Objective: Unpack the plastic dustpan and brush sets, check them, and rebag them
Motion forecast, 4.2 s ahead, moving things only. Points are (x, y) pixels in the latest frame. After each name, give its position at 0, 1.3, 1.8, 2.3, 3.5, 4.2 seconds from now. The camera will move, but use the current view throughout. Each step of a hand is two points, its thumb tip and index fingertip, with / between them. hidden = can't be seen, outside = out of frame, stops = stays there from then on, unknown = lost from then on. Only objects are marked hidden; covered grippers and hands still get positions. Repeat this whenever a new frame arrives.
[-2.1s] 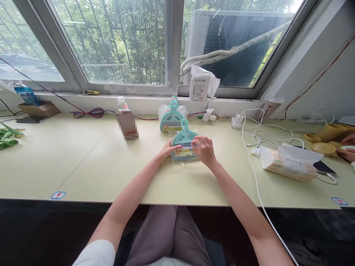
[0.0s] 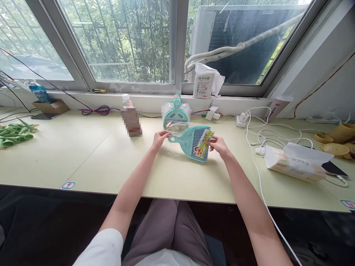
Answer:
teal plastic dustpan: (194, 142) (196, 149) (195, 157) (192, 152) (193, 149) (200, 152)
small teal brush with blue bristles: (192, 141) (195, 147) (192, 154) (222, 146) (214, 148) (199, 151)
colorful paper label strip: (203, 143) (235, 145) stops
clear plastic bag: (174, 131) (151, 136) stops
left hand: (172, 134)/(173, 135) (186, 147)/(187, 140) (185, 145)/(189, 144) (182, 143)/(186, 140) (182, 145)/(179, 151) (184, 148)/(190, 140)
right hand: (202, 142)/(204, 139) (230, 132)/(224, 139) (194, 143)/(195, 148) (214, 134)/(208, 140) (212, 142)/(215, 142) (192, 149)/(192, 148)

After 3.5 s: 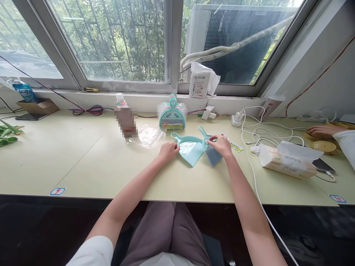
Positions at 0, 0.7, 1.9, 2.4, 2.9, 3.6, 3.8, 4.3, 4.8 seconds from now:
teal plastic dustpan: (190, 149) (197, 152) (188, 145) (187, 147) (167, 151) (175, 156) (180, 156) (184, 153) (183, 143)
small teal brush with blue bristles: (210, 148) (196, 151) (187, 144) (185, 146) (170, 151) (175, 154) (180, 154) (182, 151) (182, 141)
colorful paper label strip: (234, 146) (234, 146) (234, 146) (234, 146) (232, 147) (210, 142) (205, 143) (203, 143) (189, 140)
left hand: (179, 146)/(176, 151) (180, 148)/(187, 140) (172, 145)/(178, 144) (180, 153)/(188, 154) (171, 140)/(170, 135) (172, 143)/(170, 145) (176, 142)/(173, 144) (178, 140)/(177, 143) (172, 136)/(178, 136)
right hand: (209, 142)/(211, 142) (188, 149)/(188, 148) unknown

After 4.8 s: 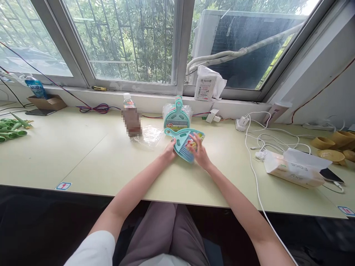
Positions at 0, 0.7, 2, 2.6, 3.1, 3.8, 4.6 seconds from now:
teal plastic dustpan: (187, 144) (186, 140) (192, 143) (188, 145) (195, 137) stops
small teal brush with blue bristles: (186, 143) (185, 139) (190, 141) (186, 145) (193, 135) stops
clear plastic bag: (149, 136) (149, 136) (160, 138) (168, 138) (180, 123) (183, 127) (184, 129)
left hand: (177, 137)/(182, 137) (186, 146)/(184, 137) (168, 141)/(168, 143) (168, 138)/(170, 136) (169, 132)/(157, 126) (187, 141)/(188, 135) (195, 148)/(193, 139)
right hand: (191, 147)/(194, 133) (196, 143)/(196, 138) (197, 144)/(198, 143) (194, 146)/(195, 143) (198, 141)/(199, 141) stops

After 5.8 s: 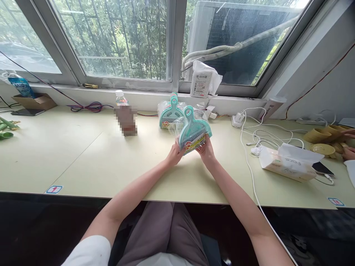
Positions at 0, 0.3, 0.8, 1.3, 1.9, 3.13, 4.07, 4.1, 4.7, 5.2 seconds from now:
teal plastic dustpan: (194, 132) (194, 133) (195, 131) (196, 131) (189, 133) (185, 139) (173, 120) stops
small teal brush with blue bristles: (193, 131) (193, 132) (193, 129) (194, 129) (188, 130) (184, 137) (173, 119) stops
colorful paper label strip: (195, 143) (195, 144) (197, 137) (197, 137) (191, 138) (184, 146) (173, 128) stops
clear plastic bag: (190, 131) (190, 131) (192, 129) (194, 130) (188, 135) (184, 140) (173, 121) stops
left hand: (188, 147)/(185, 136) (188, 148)/(185, 135) (193, 151)/(195, 142) (188, 142)/(190, 137) (182, 142)/(181, 136) (179, 140)/(180, 141) (157, 133)/(154, 129) (158, 133)/(155, 129) (165, 141)/(165, 134) (154, 134)/(153, 131)
right hand: (205, 134)/(199, 135) (206, 133)/(199, 135) (201, 137)/(201, 136) (201, 138)/(201, 135) (196, 139)/(194, 138) (194, 143)/(198, 132) (182, 130)/(183, 126) (182, 129)/(183, 125) (182, 127)/(185, 124) (184, 129)/(189, 125)

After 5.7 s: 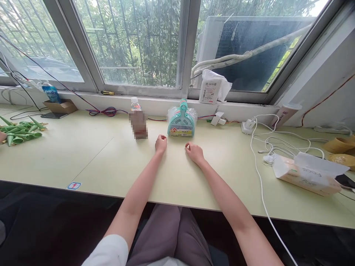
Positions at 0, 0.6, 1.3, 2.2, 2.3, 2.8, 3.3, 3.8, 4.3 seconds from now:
teal plastic dustpan: (181, 124) (181, 124) (182, 129) (189, 133) (189, 134) (192, 136) (193, 143) (190, 150) (201, 140)
small teal brush with blue bristles: (181, 123) (181, 123) (182, 127) (188, 131) (188, 132) (191, 135) (192, 141) (188, 149) (200, 139)
colorful paper label strip: (181, 132) (181, 132) (182, 138) (194, 140) (194, 141) (196, 144) (199, 147) (196, 152) (207, 142)
clear plastic bag: (181, 125) (181, 125) (182, 129) (189, 135) (189, 135) (193, 139) (190, 142) (183, 147) (169, 139)
left hand: (165, 139)/(166, 138) (165, 140)/(168, 139) (165, 134)/(163, 132) (186, 143)/(186, 138) (186, 143)/(185, 138) (188, 146)/(187, 139) (176, 135)/(178, 139) (177, 137)/(175, 137) (160, 133)/(157, 126)
right hand: (187, 148)/(186, 148) (193, 141)/(193, 138) (194, 136)/(193, 136) (201, 142)/(199, 147) (202, 142)/(201, 146) (200, 144)/(200, 144) (200, 145)/(203, 142) (198, 148)/(198, 143) (208, 142)/(211, 139)

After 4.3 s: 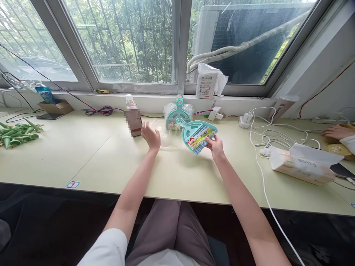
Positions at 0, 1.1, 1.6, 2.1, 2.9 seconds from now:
teal plastic dustpan: (197, 136) (197, 151) (199, 155) (195, 152) (187, 152)
small teal brush with blue bristles: (196, 134) (195, 149) (194, 152) (218, 145) (215, 153)
colorful paper label strip: (201, 137) (236, 145) stops
clear plastic bag: (164, 136) (157, 141) stops
left hand: (156, 130)/(153, 124) (189, 145)/(190, 141) (188, 143)/(191, 141) (185, 143)/(187, 141) (177, 140)/(179, 135)
right hand: (204, 137)/(207, 134) (204, 137)/(203, 143) (198, 141)/(198, 145) (219, 133)/(213, 141) (219, 142)/(221, 146)

